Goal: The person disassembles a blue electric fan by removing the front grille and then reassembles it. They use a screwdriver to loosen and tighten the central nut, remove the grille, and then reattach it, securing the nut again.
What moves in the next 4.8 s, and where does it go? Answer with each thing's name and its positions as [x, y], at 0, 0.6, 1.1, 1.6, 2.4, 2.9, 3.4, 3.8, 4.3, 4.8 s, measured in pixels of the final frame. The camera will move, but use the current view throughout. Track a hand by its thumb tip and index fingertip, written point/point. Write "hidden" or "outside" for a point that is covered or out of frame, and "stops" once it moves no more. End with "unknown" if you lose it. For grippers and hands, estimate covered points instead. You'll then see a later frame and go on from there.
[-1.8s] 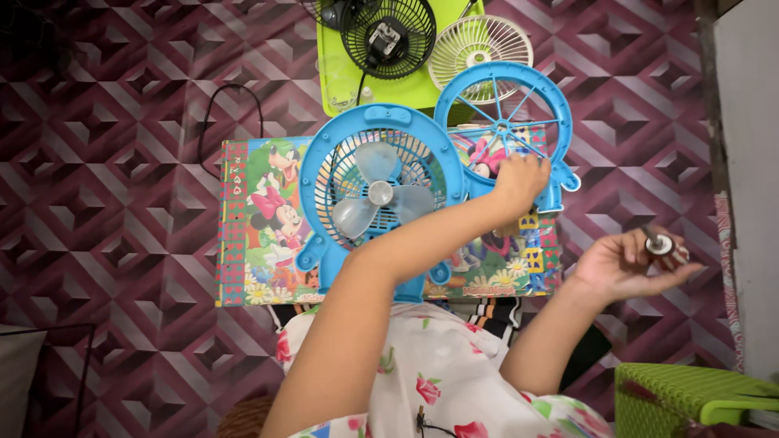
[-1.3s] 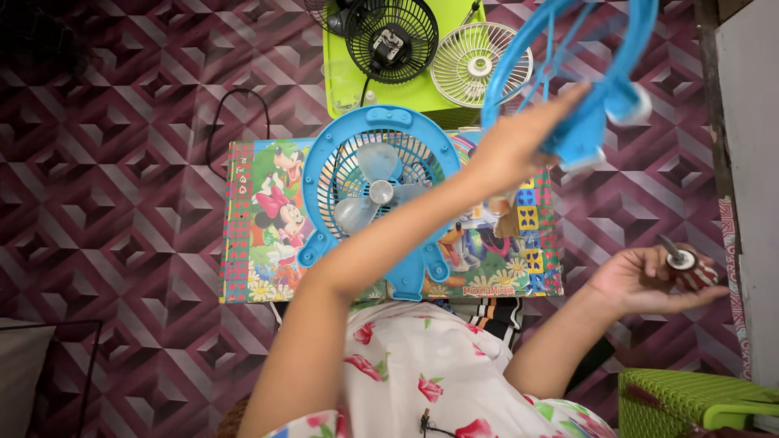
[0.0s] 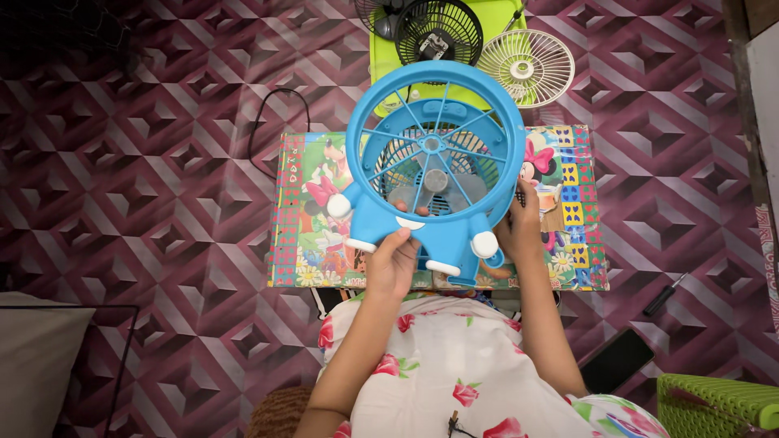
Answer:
blue front fan grille with white feet: [431, 144] [442, 163] [438, 166] [432, 169] [431, 172] stops
left hand: [407, 230]/[398, 205] [430, 251]/[418, 227] [402, 259]/[346, 225] [394, 276]/[336, 208] [395, 278]/[340, 209] [395, 280]/[344, 210] [395, 281]/[348, 210] stops
right hand: [498, 210]/[500, 192] [493, 204]/[495, 172] [447, 193]/[437, 170] [446, 191]/[432, 172] [444, 193]/[430, 176] [443, 193]/[429, 177] [444, 194]/[429, 177] [443, 194]/[429, 176] [445, 196]/[431, 180] [452, 186]/[453, 166]

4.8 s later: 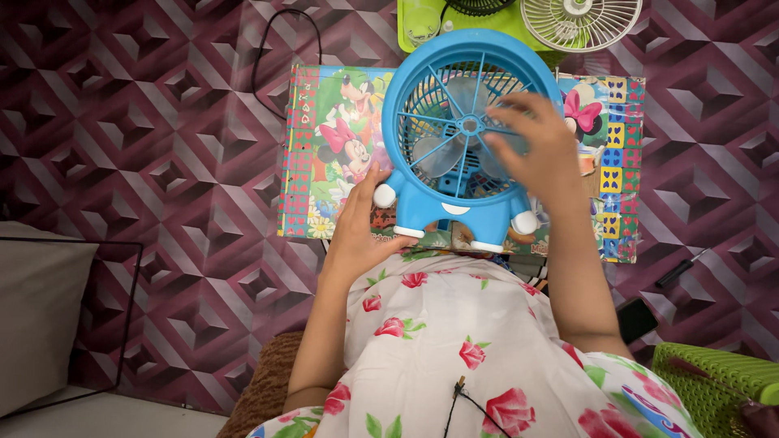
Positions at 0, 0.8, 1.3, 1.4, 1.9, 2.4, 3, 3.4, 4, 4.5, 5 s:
blue front fan grille with white feet: [470, 125] [472, 129] [472, 127] [473, 127] [526, 118] [692, 119] [531, 130] [526, 113] [474, 132] [509, 148] [539, 149]
blue fan body with blades: [467, 139] [467, 139] [467, 139] [467, 139] [467, 139] [467, 138] [369, 113] stops
screwdriver with stars-and-stripes handle: hidden [570, 138] [570, 138] [570, 138] [570, 138] [570, 138] [570, 138] [570, 138] [574, 131] [618, 135] [667, 151]
left hand: [417, 241]/[375, 162] [417, 244]/[377, 163] [417, 243]/[380, 164] [419, 244]/[379, 163] [380, 193]/[365, 148] [398, 201]/[388, 148] [307, 176]/[300, 121] [307, 159]/[265, 125] [413, 203]/[368, 144] [453, 211]/[419, 152] [486, 192]/[463, 145]
right hand: [490, 139]/[493, 114] [556, 142]/[567, 116] [542, 151]/[570, 113] [544, 152]/[577, 109] [612, 148]/[640, 113] [731, 184]/[753, 160] [598, 155]/[602, 125] [583, 154]/[600, 129] [554, 144]/[576, 119] [605, 146]/[628, 130] [654, 169]/[675, 153]

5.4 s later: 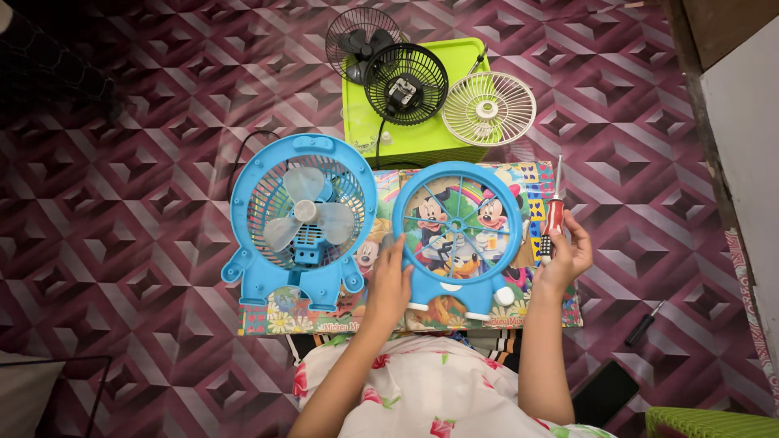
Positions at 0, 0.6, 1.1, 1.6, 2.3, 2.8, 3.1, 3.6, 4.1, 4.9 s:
screwdriver with stars-and-stripes handle: [554, 218] [546, 219] [543, 215] [544, 218] [542, 217] stops
white round cap with logo: hidden hidden hidden hidden hidden hidden hidden [464, 134] [459, 167] [430, 218]
left hand: [408, 269]/[399, 235] [412, 277]/[409, 234] [470, 169]/[448, 123] [482, 136]/[489, 122] [484, 138]/[488, 130] [474, 143]/[474, 134] [461, 139]/[461, 137] [453, 146]/[456, 143] [443, 177]/[447, 173] [440, 237]/[434, 203]
right hand: [554, 229]/[567, 217] [546, 232]/[558, 220] [544, 228]/[555, 217] [542, 232]/[552, 223] [540, 232]/[549, 225] stops

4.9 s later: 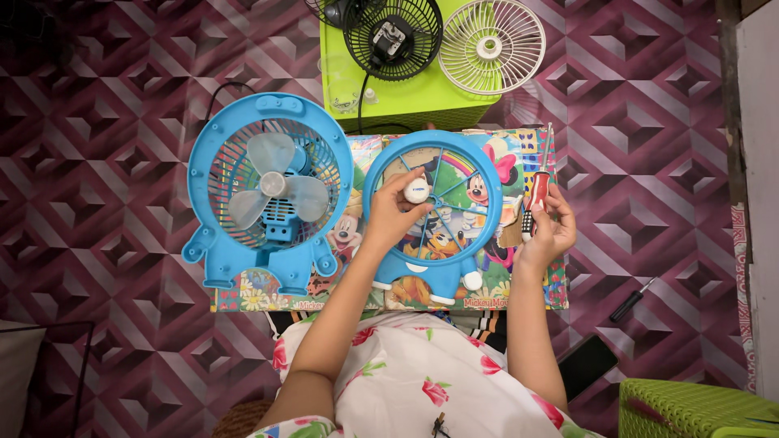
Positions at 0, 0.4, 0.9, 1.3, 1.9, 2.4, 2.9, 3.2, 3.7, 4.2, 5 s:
white round cap with logo: [416, 190] [423, 180] [412, 159] [432, 82] [436, 90] stops
small translucent plastic nut: [369, 95] [369, 95] [369, 95] [369, 95] [369, 95] [390, 130] [416, 171] [433, 199] stops
left hand: [429, 207]/[424, 170] [431, 193]/[425, 164] [410, 162]/[417, 148] [446, 88]/[427, 69] [406, 89]/[407, 87] [377, 91]/[378, 91] [429, 149]/[427, 129] [426, 204]/[430, 194] [426, 205]/[437, 195] [427, 205]/[436, 190] [436, 221]/[447, 184]

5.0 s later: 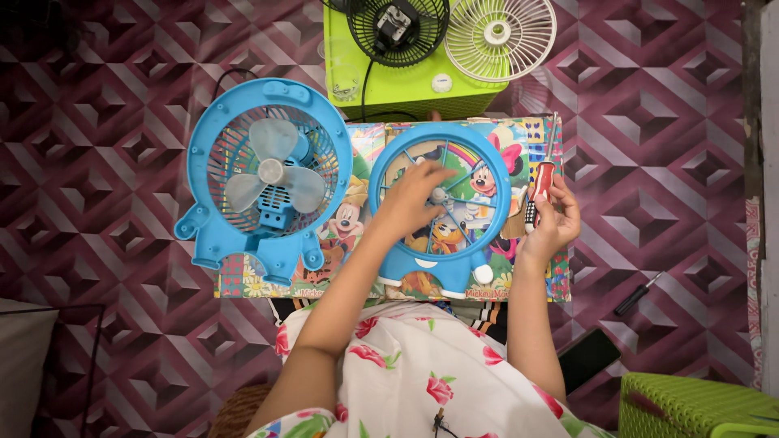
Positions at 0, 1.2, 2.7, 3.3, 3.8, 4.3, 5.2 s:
left hand: [441, 213]/[453, 175] [344, 53]/[322, 20] [347, 34]/[350, 30] [440, 170]/[447, 141] [431, 194]/[436, 169] [432, 192]/[437, 157] [435, 197]/[435, 161]
right hand: [540, 197]/[551, 189] [541, 190]/[552, 181] [538, 191]/[549, 184] [553, 192]/[564, 185] [550, 192]/[560, 185] [550, 193]/[558, 185] [574, 208]/[574, 195]

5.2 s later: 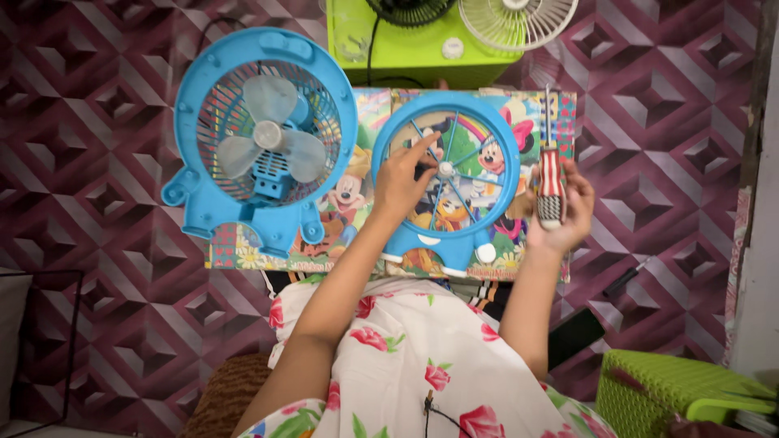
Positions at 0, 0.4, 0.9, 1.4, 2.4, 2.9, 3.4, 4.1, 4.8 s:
screwdriver with stars-and-stripes handle: [550, 174] [561, 175] [468, 166] [466, 164] [459, 159] [462, 154] [457, 156] [449, 150] [443, 155]
left hand: [435, 172]/[439, 134] [434, 174]/[437, 137] [433, 172]/[433, 131] [432, 172]/[433, 131] [434, 172]/[437, 132] [448, 172]/[443, 128] [448, 177]/[447, 127] [450, 172]/[434, 112] [446, 167]/[441, 115]
right hand: [574, 191]/[575, 177] [543, 222]/[569, 189] [464, 169]/[499, 144] [463, 162]/[497, 137] [437, 156]/[475, 133] [435, 145]/[481, 134] [443, 162]/[455, 131] [444, 149]/[478, 123] [431, 143]/[477, 134]

